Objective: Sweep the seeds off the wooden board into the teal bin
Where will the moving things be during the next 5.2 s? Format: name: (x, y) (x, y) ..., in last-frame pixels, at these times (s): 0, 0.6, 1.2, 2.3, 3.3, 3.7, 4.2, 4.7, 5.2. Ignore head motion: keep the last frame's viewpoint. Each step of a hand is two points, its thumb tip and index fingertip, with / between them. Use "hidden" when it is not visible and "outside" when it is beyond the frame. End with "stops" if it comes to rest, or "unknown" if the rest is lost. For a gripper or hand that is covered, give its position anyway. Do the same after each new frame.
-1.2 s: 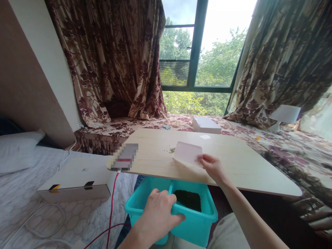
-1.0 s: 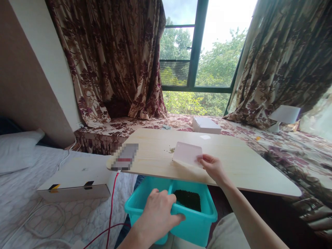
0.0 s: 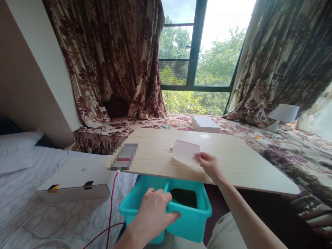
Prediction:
teal two-compartment bin: (167, 206) (154, 203) (184, 210) (188, 210) (187, 206) (186, 200) (187, 202) (186, 209) (179, 205)
small white plastic tray: (186, 152) (182, 158) (205, 149) (190, 154) (184, 166) (184, 153) (198, 152) (206, 155) (206, 157)
left hand: (176, 210)/(169, 209) (162, 205)/(156, 205) (194, 221)/(183, 214) (199, 218)/(189, 209) (200, 218)/(189, 206) (200, 215)/(189, 204) (200, 221)/(189, 207) (194, 227)/(187, 216) (190, 230)/(183, 216)
right hand: (196, 156)/(193, 156) (192, 160)/(190, 161) (214, 155)/(211, 154) (199, 157)/(197, 158) (197, 167)/(195, 169) (192, 156)/(190, 158) (206, 160)/(203, 161) (216, 160)/(213, 160) (217, 161)/(213, 160)

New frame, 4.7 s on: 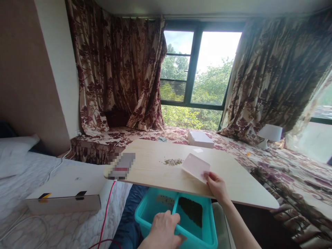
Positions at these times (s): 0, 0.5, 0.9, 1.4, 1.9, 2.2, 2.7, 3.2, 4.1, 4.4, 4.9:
teal two-compartment bin: (176, 219) (170, 215) (167, 215) (167, 217) (167, 214) (167, 214) (167, 216) (167, 217) (167, 217) (166, 217) (162, 213)
small white plastic tray: (196, 167) (196, 169) (196, 169) (197, 169) (197, 169) (197, 169) (197, 169) (196, 169) (197, 169) (196, 169) (192, 162)
left hand: (182, 237)/(177, 227) (178, 239)/(172, 226) (173, 234)/(169, 224) (174, 232)/(169, 224) (174, 232)/(169, 224) (174, 233)/(169, 223) (173, 232)/(169, 224) (174, 232)/(169, 225) (174, 233)/(169, 226) (174, 227)/(168, 224) (170, 222)/(163, 219)
right hand: (204, 173)/(201, 172) (205, 173)/(202, 172) (204, 174)/(202, 173) (205, 174)/(202, 173) (205, 174)/(202, 173) (205, 174)/(202, 173) (205, 174)/(202, 173) (205, 174)/(202, 174) (205, 174)/(202, 173) (205, 174)/(202, 173) (200, 167)/(198, 166)

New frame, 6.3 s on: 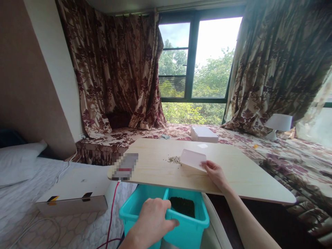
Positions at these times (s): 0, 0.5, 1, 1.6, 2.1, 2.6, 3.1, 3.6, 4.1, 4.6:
small white plastic tray: (193, 160) (195, 161) (195, 162) (193, 161) (193, 162) (192, 163) (190, 166) (191, 168) (191, 160) (189, 160)
right hand: (202, 163)/(200, 164) (205, 162)/(202, 163) (205, 164)/(202, 164) (203, 163)/(200, 164) (203, 164)/(200, 165) (202, 165)/(200, 166) (200, 168)/(198, 170) (201, 171)/(199, 172) (200, 163)/(197, 163) (198, 163)/(196, 163)

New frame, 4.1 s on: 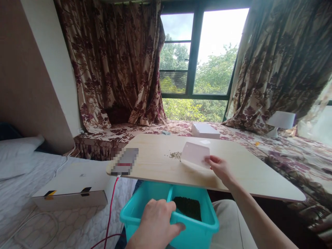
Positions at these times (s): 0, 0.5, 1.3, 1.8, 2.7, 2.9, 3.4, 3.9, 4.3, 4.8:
teal two-compartment bin: (170, 214) (166, 211) (162, 209) (168, 207) (176, 211) (176, 212) (172, 214) (169, 214) (170, 215) (164, 215)
small white plastic tray: (196, 155) (194, 155) (192, 158) (199, 165) (199, 154) (198, 158) (202, 160) (195, 157) (209, 165) (198, 160)
left hand: (180, 224)/(172, 220) (175, 219)/(168, 217) (171, 213)/(163, 213) (179, 221)/(172, 214) (185, 230)/(178, 222) (185, 229)/(179, 221) (181, 224)/(172, 220) (178, 220)/(167, 219) (179, 219)/(169, 218) (174, 218)/(164, 218)
right hand: (205, 158)/(202, 158) (203, 158)/(201, 158) (202, 159)/(199, 159) (212, 166)/(209, 169) (208, 156)/(205, 157) (209, 158)/(206, 159) (213, 162)/(209, 161) (205, 159)/(203, 160) (220, 168)/(217, 167) (209, 163)/(206, 164)

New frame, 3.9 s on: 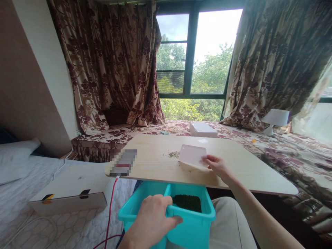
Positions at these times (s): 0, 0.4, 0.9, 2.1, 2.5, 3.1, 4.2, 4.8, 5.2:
teal two-compartment bin: (168, 212) (168, 213) (163, 213) (173, 217) (169, 215) (165, 213) stops
small white plastic tray: (193, 156) (207, 163) (196, 159) (197, 155) (196, 156) (196, 156) (196, 162) (198, 165) (197, 158)
left hand: (177, 218)/(166, 217) (177, 217)/(168, 216) (173, 216)/(163, 216) (184, 228)/(174, 222) (178, 222)/(169, 219) (175, 217)/(166, 215) (176, 218)/(166, 216) (176, 222)/(169, 222) (176, 220)/(167, 219)
right hand: (203, 158)/(200, 159) (217, 166)/(214, 165) (206, 161)/(203, 162) (207, 157)/(205, 158) (206, 158)/(203, 158) (207, 159)/(204, 159) (207, 163)/(205, 163) (210, 168)/(207, 169) (207, 161)/(204, 161)

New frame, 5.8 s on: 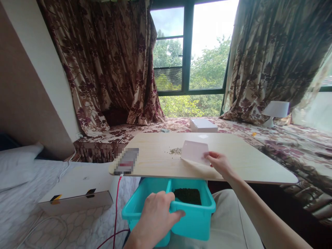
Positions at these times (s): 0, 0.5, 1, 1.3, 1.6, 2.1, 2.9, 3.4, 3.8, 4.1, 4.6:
teal two-compartment bin: (170, 207) (170, 207) (169, 208) (169, 208) (170, 208) (169, 207) (169, 206) (168, 206) (167, 206) (165, 204) (162, 203)
small white plastic tray: (195, 152) (193, 152) (194, 153) (194, 152) (198, 150) (197, 151) (194, 152) (193, 153) (190, 155) (186, 154) (184, 153)
left hand: (179, 209)/(172, 211) (179, 211)/(172, 210) (179, 211)/(173, 210) (178, 210)/(173, 209) (177, 210)/(172, 210) (177, 209)/(171, 209) (177, 209)/(171, 209) (177, 209)/(170, 209) (176, 207)/(169, 208) (175, 206)/(167, 208) (171, 203)/(164, 206)
right hand: (205, 154)/(202, 155) (204, 156)/(200, 155) (206, 156)/(202, 155) (206, 155)/(202, 154) (209, 154)/(205, 154) (209, 155)/(205, 153) (205, 155)/(201, 155) (204, 155)/(201, 155) (201, 155)/(199, 156) (197, 155)/(194, 155) (193, 155)/(191, 156)

